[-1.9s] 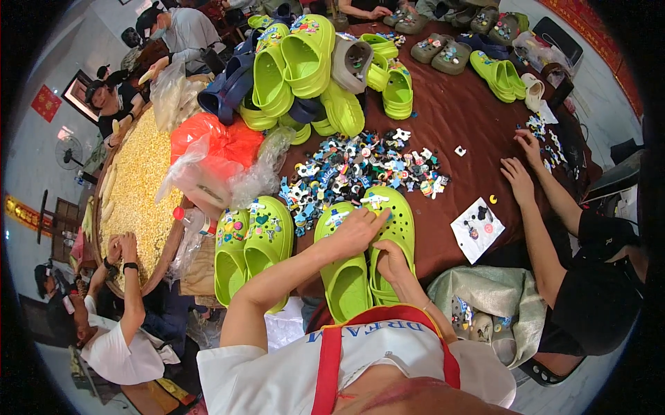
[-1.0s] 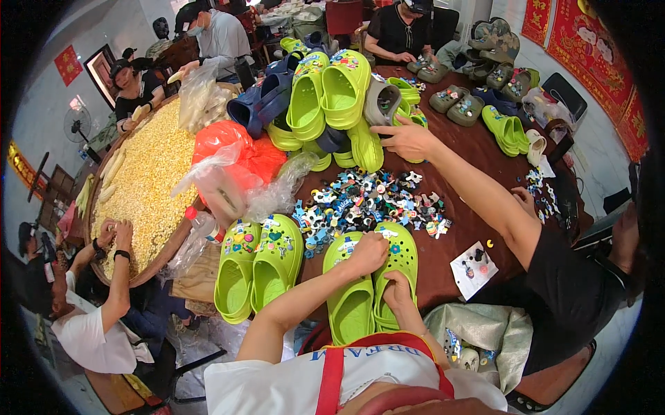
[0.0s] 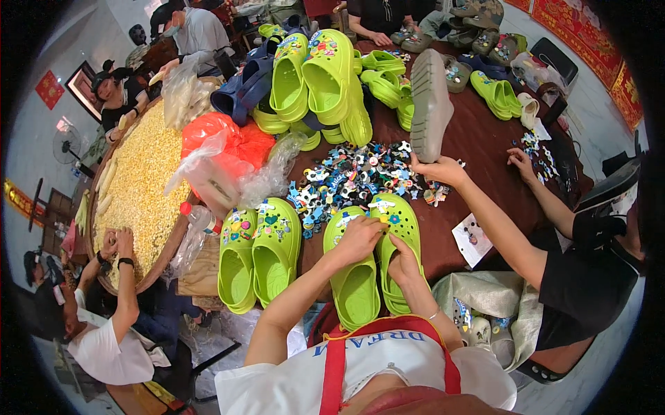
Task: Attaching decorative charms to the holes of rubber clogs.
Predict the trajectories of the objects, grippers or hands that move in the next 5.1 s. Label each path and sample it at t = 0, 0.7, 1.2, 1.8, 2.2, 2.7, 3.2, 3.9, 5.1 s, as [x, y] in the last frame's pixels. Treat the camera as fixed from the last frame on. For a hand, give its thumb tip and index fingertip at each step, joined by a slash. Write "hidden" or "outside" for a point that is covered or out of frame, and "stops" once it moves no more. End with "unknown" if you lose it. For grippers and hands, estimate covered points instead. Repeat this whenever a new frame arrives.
lime green clog with a few charms: [398, 244] [409, 240] [414, 237] [412, 235] [404, 233] stops
small blue charm: hidden hidden hidden hidden hidden hidden [351, 186] hidden [379, 213]
left hand: [378, 235]/[386, 228] [351, 238]/[340, 225] [340, 189]/[336, 183] [333, 190]/[332, 191] [349, 198]/[346, 185] [338, 186]/[335, 182] [354, 194]/[354, 186] [380, 215]/[382, 208] [374, 217]/[376, 209]
right hand: [391, 236]/[388, 227] [405, 232]/[398, 224] [412, 228]/[405, 219] [406, 225]/[398, 219] [389, 232]/[386, 223] [393, 226]/[386, 218] [400, 232]/[392, 226] [400, 226]/[392, 221] [397, 227]/[390, 219]

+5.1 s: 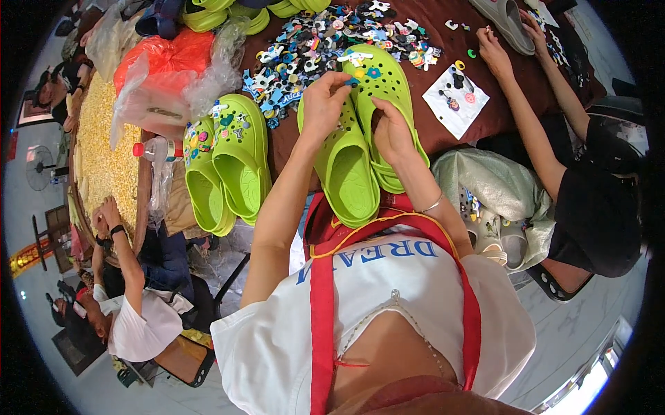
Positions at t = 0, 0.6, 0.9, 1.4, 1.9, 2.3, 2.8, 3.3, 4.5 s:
lime green clog with a few charms: [384, 107] [379, 103] [380, 105] [376, 104] [379, 105] [374, 111] [372, 109] [374, 115] [365, 115]
small blue charm: [352, 82] [336, 71] [310, 56] [177, 84] hidden hidden hidden [352, 105] [314, 90]
left hand: [346, 88]/[346, 78] [335, 76]/[333, 68] [301, 67]/[297, 55] [171, 95]/[158, 89] [341, 96]/[343, 85] [348, 103]/[350, 97] [354, 105]/[356, 94] [352, 111]/[352, 97] [315, 97]/[305, 76]
right hand: [376, 97]/[367, 88] [373, 101]/[368, 95] [372, 94]/[362, 85] [368, 92]/[356, 85] [367, 100]/[357, 90] [364, 108]/[357, 99] [364, 107]/[360, 99] [366, 111]/[361, 99] [386, 144]/[380, 121]

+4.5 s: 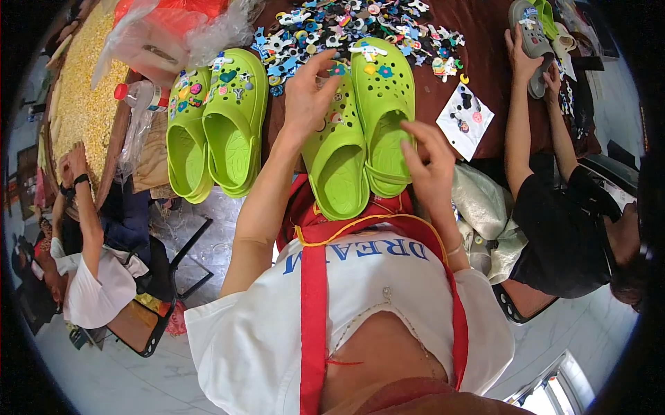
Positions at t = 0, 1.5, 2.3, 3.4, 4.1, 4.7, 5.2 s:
small blue charm: [338, 71] [378, 73] [376, 69] hidden hidden hidden hidden
left hand: [337, 78]/[332, 53] [371, 76]/[377, 61] [369, 72]/[371, 61] [372, 82]/[377, 75] [340, 37]/[339, 32] [343, 31]/[341, 16] [374, 44]/[371, 38]
right hand: [400, 147]/[399, 122] [400, 107]/[410, 80] [392, 102]/[398, 80] [393, 107]/[405, 80] [392, 107]/[404, 82] [395, 109]/[404, 83] [390, 106]/[398, 82]

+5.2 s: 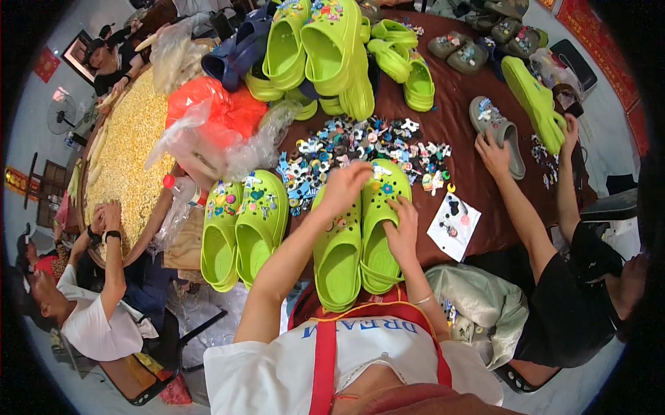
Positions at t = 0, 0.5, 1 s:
small dark charm: [375, 170] [367, 189] [382, 205]
left hand: [367, 173]/[366, 168] [363, 192]/[360, 188] [375, 203]/[378, 197]

